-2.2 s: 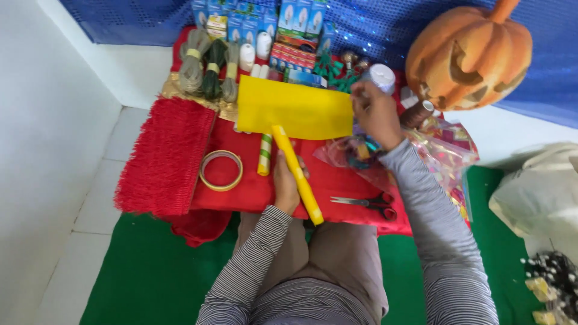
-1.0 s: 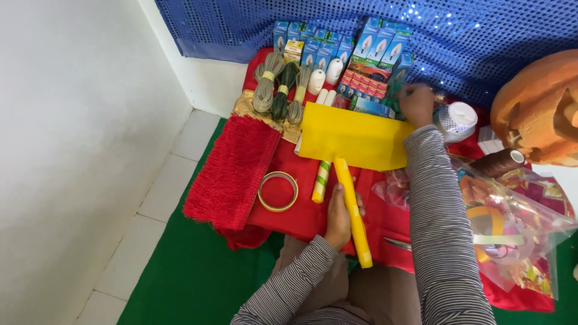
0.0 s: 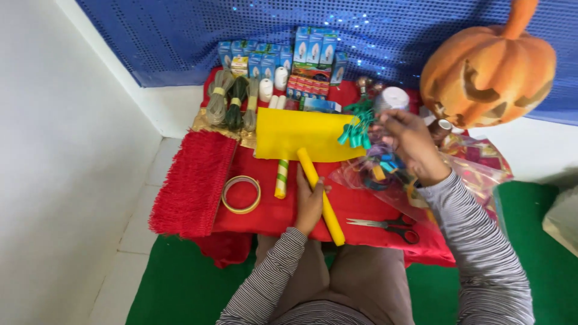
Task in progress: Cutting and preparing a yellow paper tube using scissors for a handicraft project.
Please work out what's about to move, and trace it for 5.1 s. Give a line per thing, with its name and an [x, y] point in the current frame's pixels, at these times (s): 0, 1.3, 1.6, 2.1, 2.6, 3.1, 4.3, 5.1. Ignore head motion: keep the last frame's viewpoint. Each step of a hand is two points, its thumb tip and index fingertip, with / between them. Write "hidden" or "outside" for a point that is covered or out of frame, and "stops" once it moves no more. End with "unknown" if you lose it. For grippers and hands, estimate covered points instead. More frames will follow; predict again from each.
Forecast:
bunch of green wired bulb sockets: [357, 132] [348, 155] [345, 91] [341, 87] stops
bunch of green wired bulb sockets: [361, 107] [361, 107] [361, 107] [361, 107] [361, 107] [374, 84] [365, 94] [360, 97]
left hand: [320, 182]/[299, 166] [340, 196]/[326, 166] [316, 190]/[301, 168] [316, 192]/[305, 171] [314, 194]/[303, 173] stops
right hand: [380, 117]/[377, 116] [374, 137]/[368, 132] [362, 77]/[360, 75] [373, 68]/[371, 59] [368, 97]/[375, 99] [392, 76]/[394, 71] [378, 81]/[377, 82] [369, 90]/[373, 91]

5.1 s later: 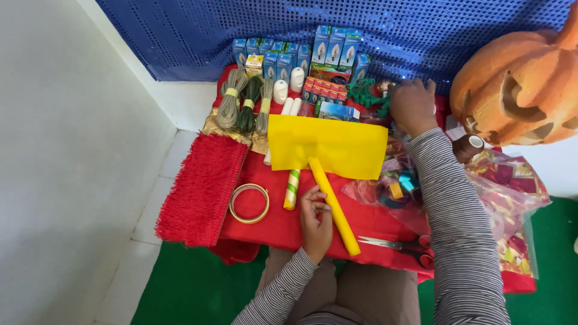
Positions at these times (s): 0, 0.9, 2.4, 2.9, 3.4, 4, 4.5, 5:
rolled yellow paper tube: [335, 207] [333, 209] [369, 258] [373, 263] [360, 260] stops
bunch of green wired bulb sockets: [383, 106] [394, 110] stops
single green wired bulb socket: hidden [444, 175] [403, 272] [400, 275] [414, 277] [431, 280] [426, 277] [420, 273]
left hand: [326, 209]/[316, 188] [335, 188]/[308, 162] [377, 272]/[363, 244] [383, 278]/[377, 260] [389, 279]/[381, 258] [391, 278]/[387, 258] [391, 286]/[385, 248] [396, 283]/[395, 255]
right hand: [393, 98]/[397, 99] [442, 147]/[440, 149] [410, 274]/[404, 268] [412, 282]/[402, 274] [415, 277]/[395, 270] [408, 277]/[404, 270] [411, 294]/[400, 278] [432, 285]/[420, 265]

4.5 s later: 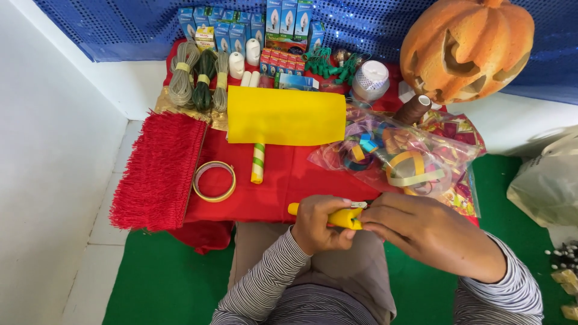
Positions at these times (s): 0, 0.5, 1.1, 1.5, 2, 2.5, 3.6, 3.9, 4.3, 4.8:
single green wired bulb socket: [382, 216] [377, 213] [371, 222] [376, 221] [382, 218] [373, 222] [358, 212] [359, 210] [349, 214] [341, 203]
left hand: [354, 233]/[346, 201] [357, 229]/[355, 205] [356, 227]/[352, 209] [358, 229]/[351, 208] [353, 229]/[347, 205] [357, 226]/[351, 204] [356, 221]/[362, 192] [355, 222]/[354, 198] [349, 226]/[346, 209] [341, 212]/[340, 204]
right hand: [369, 233]/[359, 221] [387, 222]/[376, 206] [376, 231]/[374, 216] [366, 229]/[367, 213] [363, 237]/[359, 207] [371, 233]/[358, 215] [359, 219]/[359, 206] [362, 218]/[360, 206] [358, 217]/[347, 205] [348, 209]/[341, 199]

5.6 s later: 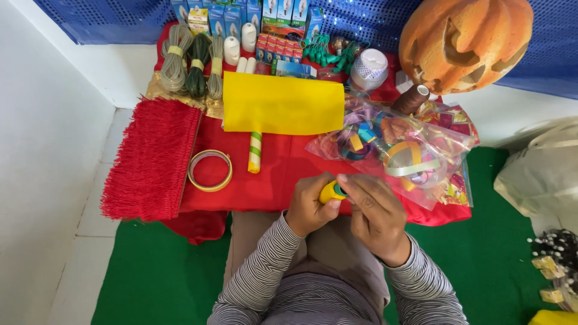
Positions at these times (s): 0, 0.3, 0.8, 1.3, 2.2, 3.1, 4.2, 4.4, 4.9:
rolled yellow paper tube: [329, 192] [326, 190] [327, 188] [323, 180] [318, 206] [355, 235] [363, 250] [354, 247] [336, 220]
single green wired bulb socket: [340, 190] [335, 187] [338, 186] [331, 173] [252, 170] [289, 242] hidden hidden hidden
left hand: [339, 199]/[338, 191] [336, 198]/[335, 190] [337, 193]/[336, 188] [326, 186]/[328, 185] [252, 172]/[291, 196] [253, 189]/[263, 175] [369, 262]/[378, 237] [361, 261]/[344, 220] [348, 222]/[340, 196]
right hand: [352, 192]/[338, 179] [341, 198]/[335, 177] [344, 196]/[337, 175] [371, 205]/[385, 172] [349, 241]/[359, 214] [398, 242]/[387, 223] [372, 255]/[363, 241] [363, 256]/[347, 233] [353, 213]/[362, 198]

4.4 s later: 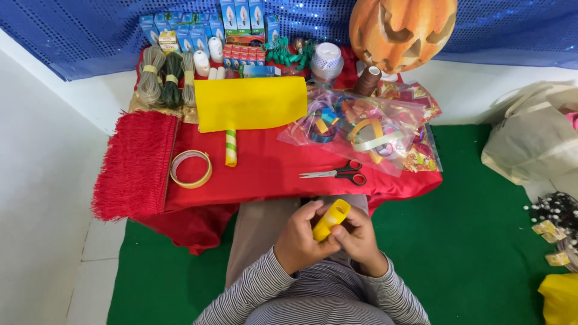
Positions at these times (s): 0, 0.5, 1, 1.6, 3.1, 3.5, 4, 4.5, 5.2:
rolled yellow paper tube: [329, 224] [310, 201] [305, 209] [309, 214] [305, 224] [307, 220] [305, 221] [311, 233] [319, 243]
left hand: [338, 236]/[318, 202] [320, 201]/[309, 179] [317, 207]/[306, 184] [319, 215]/[312, 195] [315, 222]/[309, 200] [317, 222]/[308, 201] [317, 222]/[310, 205] [321, 237]/[314, 227] [328, 249]/[322, 231]
right hand: [335, 229]/[323, 213] [326, 194]/[332, 178] [317, 198]/[321, 186] [321, 205]/[321, 202] [315, 211]/[315, 203] [318, 215]/[328, 203] [312, 217]/[319, 209] [323, 210]/[315, 212] [326, 237]/[323, 229]

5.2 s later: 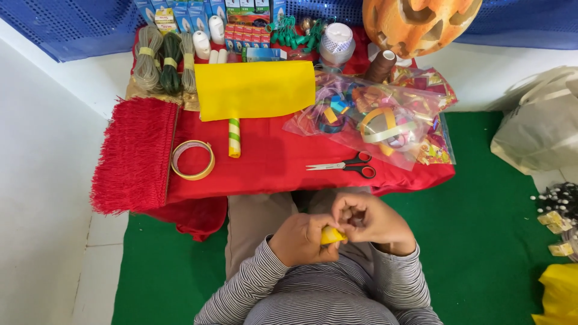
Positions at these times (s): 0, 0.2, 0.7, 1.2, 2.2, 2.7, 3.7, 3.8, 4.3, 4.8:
rolled yellow paper tube: [329, 236] [328, 234] [321, 227] [311, 213] [316, 221] [322, 224] [315, 246] [313, 244] [308, 242] [310, 234]
left hand: [338, 242]/[333, 223] [336, 240]/[332, 220] [331, 232]/[324, 213] [321, 216]/[311, 201] [331, 226]/[317, 215] [333, 230]/[321, 215] [338, 236]/[334, 220] [337, 233]/[333, 216] [329, 229]/[325, 212] [330, 223]/[320, 205]
right hand: [336, 229]/[333, 221] [339, 224]/[335, 222] [330, 218]/[326, 211] [336, 220]/[334, 217] [326, 222]/[325, 214] [334, 228]/[338, 211] [351, 216]/[344, 214] [350, 213]/[343, 211] [335, 220]/[337, 213] [339, 214]/[335, 208]

